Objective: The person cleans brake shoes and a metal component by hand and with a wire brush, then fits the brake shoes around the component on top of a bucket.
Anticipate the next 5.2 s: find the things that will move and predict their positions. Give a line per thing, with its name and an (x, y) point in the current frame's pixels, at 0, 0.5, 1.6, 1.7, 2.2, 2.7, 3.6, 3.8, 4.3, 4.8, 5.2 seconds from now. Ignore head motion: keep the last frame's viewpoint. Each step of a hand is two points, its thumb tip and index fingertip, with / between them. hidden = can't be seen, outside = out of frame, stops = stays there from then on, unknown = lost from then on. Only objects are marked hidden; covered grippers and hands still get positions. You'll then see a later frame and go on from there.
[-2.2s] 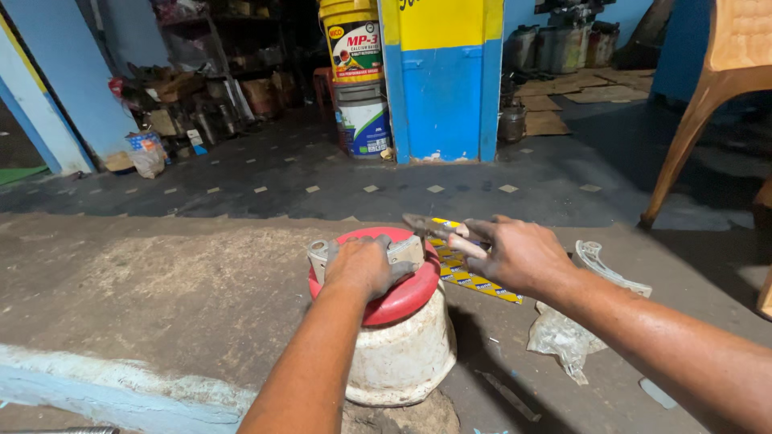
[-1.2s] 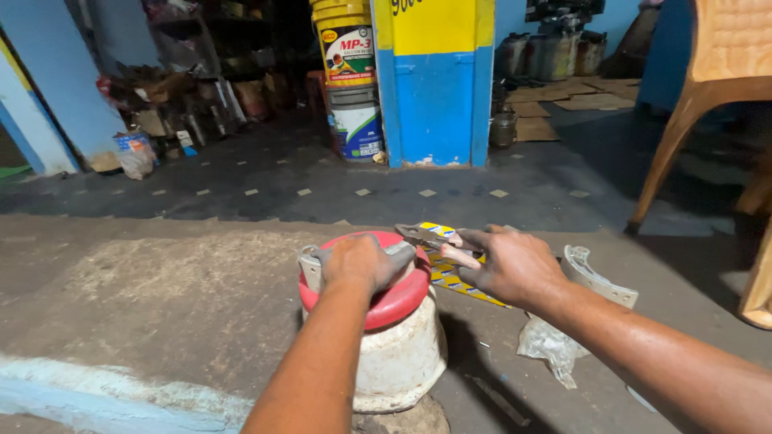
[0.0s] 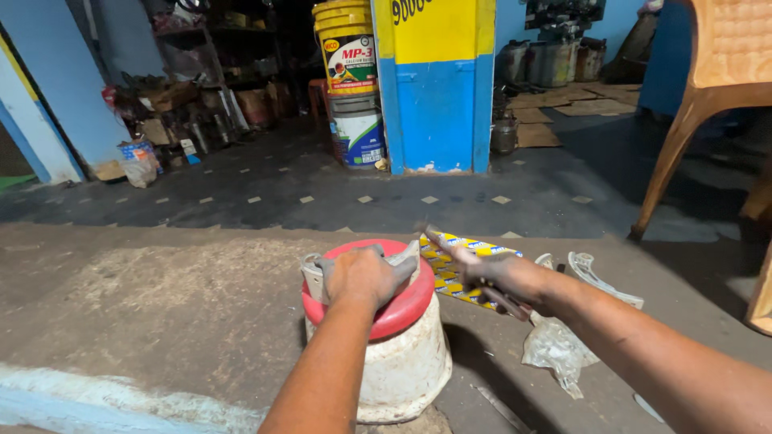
pliers with pink handles: (470, 263) (468, 264) (435, 288) (436, 290) (439, 294) (448, 284) (441, 267) (461, 265) (528, 380) (542, 393) (542, 393)
brake shoe with beige riveted lining: (365, 270) (365, 269) (379, 285) (382, 282) (384, 284) (380, 282) (382, 277) stops
left hand: (415, 262)/(381, 266) (414, 262)/(382, 263) (366, 277)/(358, 270) (367, 278)/(358, 271) (365, 277)/(357, 271) (363, 280)/(355, 272) (390, 280)/(373, 264) (381, 282)/(376, 265) (375, 283)/(375, 275) (364, 277)/(369, 265) (385, 289)/(369, 266)
right hand: (464, 272)/(469, 289) (465, 280)/(466, 287) (446, 307)/(443, 273) (442, 299)/(439, 266) (453, 304)/(445, 266) (462, 298)/(457, 257) (443, 285)/(445, 250) (449, 280)/(464, 261) (513, 355)/(531, 334) (430, 284)/(403, 249) (407, 285)/(406, 248)

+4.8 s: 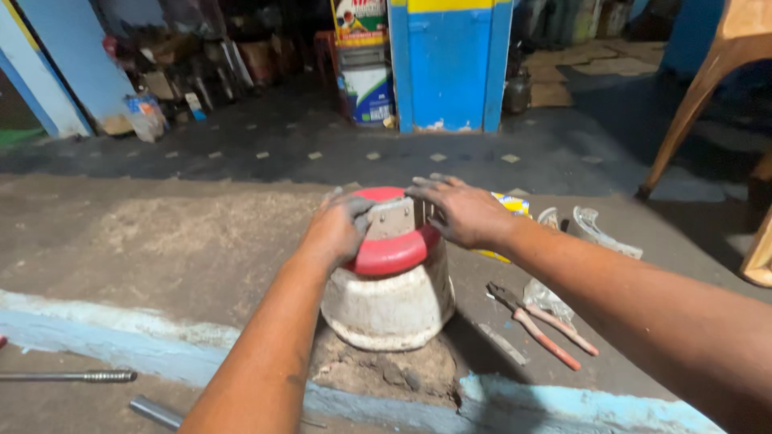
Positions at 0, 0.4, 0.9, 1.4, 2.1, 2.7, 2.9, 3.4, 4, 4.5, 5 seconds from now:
brake shoe with beige riveted lining: (388, 218) (391, 216) (392, 219) (389, 215) (386, 214) (385, 222) (389, 225) (445, 201) (605, 204) (630, 250) (630, 248)
left hand: (370, 215)/(375, 205) (390, 227)/(375, 205) (382, 223)/(375, 209) (378, 224)/(369, 209) (360, 221)/(363, 203) (359, 217)/(360, 216) (368, 218)/(369, 215) (407, 187)/(395, 168) (434, 230)/(398, 189) (457, 236)/(424, 196) (460, 237)/(427, 199)
right hand: (433, 222)/(409, 189) (411, 222)/(412, 187) (408, 225)/(417, 199) (417, 221)/(411, 193) (437, 218)/(412, 189) (432, 222)/(417, 194) (433, 245)/(414, 196) (470, 239)/(475, 182) (608, 235)/(642, 221) (626, 287)/(662, 263) (622, 272)/(663, 238)

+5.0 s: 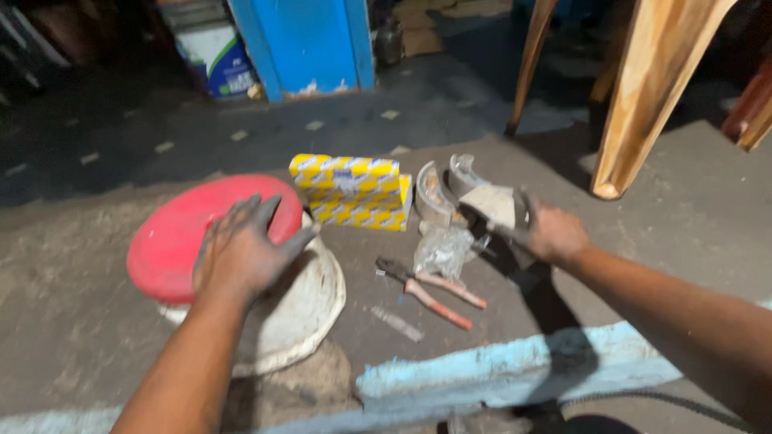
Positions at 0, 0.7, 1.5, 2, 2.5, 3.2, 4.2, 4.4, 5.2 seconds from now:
brake shoe with beige riveted lining: (492, 205) (492, 231) stops
bare grey metal brake shoe: hidden hidden (392, 380) (220, 204) (219, 222) (245, 262) (217, 213) (218, 224) (215, 229)
small grey sandpaper piece: (502, 310) (502, 310) (502, 310) hidden hidden (193, 194) (226, 174) (176, 195) hidden
left hand: (314, 235)/(271, 195) (355, 392)/(333, 362) (248, 368)/(235, 350) (172, 219)/(152, 216) (178, 240)/(175, 247) (166, 252)/(192, 269) (242, 244)/(165, 213) (249, 244)/(168, 205) (240, 244)/(197, 207)
right hand: (491, 229)/(521, 187) (220, 300)/(223, 230) (419, 319)/(428, 272) (497, 276)/(501, 265) (494, 280)/(491, 260) (259, 205)/(263, 181) (279, 159)/(278, 144) (247, 171)/(237, 162) (220, 285)/(228, 197)

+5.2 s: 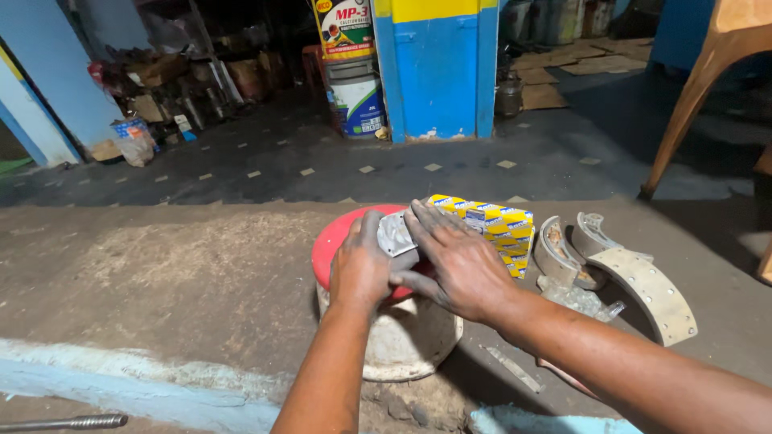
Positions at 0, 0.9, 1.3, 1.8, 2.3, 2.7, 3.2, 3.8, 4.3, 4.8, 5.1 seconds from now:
bare grey metal brake shoe: (396, 236) (398, 246) (427, 231) (433, 232) (441, 227) (440, 227) (436, 224) (439, 223) (439, 224) (439, 224) (433, 223)
white bucket stool with red top: (388, 295) (383, 284) (428, 313) (451, 328) stops
left hand: (409, 252)/(380, 217) (322, 223)/(309, 226) (382, 272)/(362, 261) (422, 208)/(411, 223) (419, 209)/(410, 222) (426, 201)/(419, 219) (421, 199)/(417, 212) (420, 195)/(416, 212) (416, 196)/(413, 209) stops
right hand: (399, 281)/(414, 212) (423, 258)/(410, 226) (461, 236)/(442, 203) (462, 252)/(441, 214) (458, 261)/(459, 209) (446, 264)/(450, 208) (447, 276)/(443, 215) (446, 262)/(450, 202) (449, 258)/(448, 202) (446, 263)/(448, 204) (439, 261)/(445, 200)

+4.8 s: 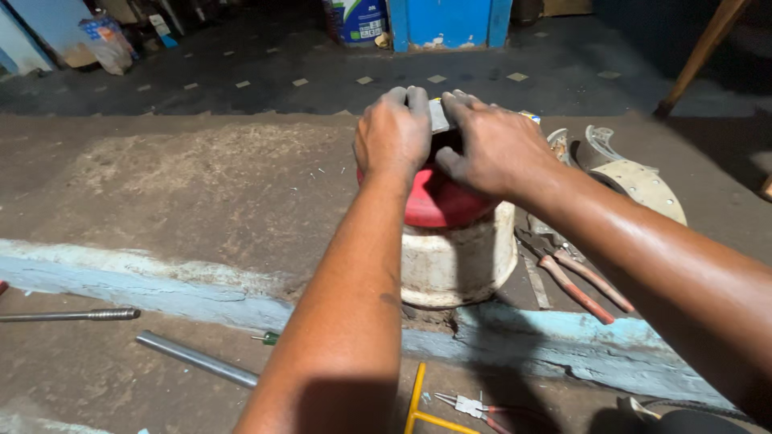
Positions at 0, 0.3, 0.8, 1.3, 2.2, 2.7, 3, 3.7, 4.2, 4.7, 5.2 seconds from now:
right hand: (442, 157)/(449, 94) (435, 156)/(445, 90) (430, 162)/(424, 97) (439, 157)/(440, 97) (452, 171)/(464, 97) (452, 164)/(474, 110) (457, 170)/(484, 113) (469, 184)/(493, 118) (464, 168)/(480, 109) (451, 157)/(464, 94) (478, 150)/(452, 111)

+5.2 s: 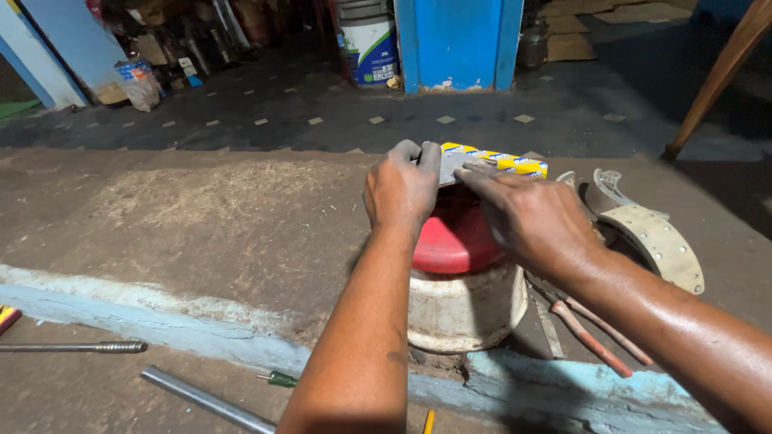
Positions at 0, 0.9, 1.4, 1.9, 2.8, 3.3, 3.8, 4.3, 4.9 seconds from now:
bare grey metal brake shoe: (454, 169) (461, 177) (455, 170) (464, 173) (435, 178) (451, 176) (450, 170) (447, 170) (442, 167)
small grey sandpaper piece: (475, 168) hidden hidden hidden hidden (444, 151) hidden hidden hidden
left hand: (430, 140)/(422, 157) (423, 145)/(417, 163) (422, 145)/(418, 164) (421, 146)/(417, 166) (424, 134)/(423, 158) (440, 161)/(437, 148) (462, 189)/(437, 158) (433, 169)/(430, 160) (422, 165)/(419, 153)
right hand: (493, 203)/(468, 166) (507, 213)/(492, 173) (512, 218)/(486, 176) (504, 180)/(489, 162) (449, 187)/(447, 135) (454, 136)/(454, 157) (456, 121)/(461, 153) (457, 128)/(460, 154) (456, 128)/(462, 160)

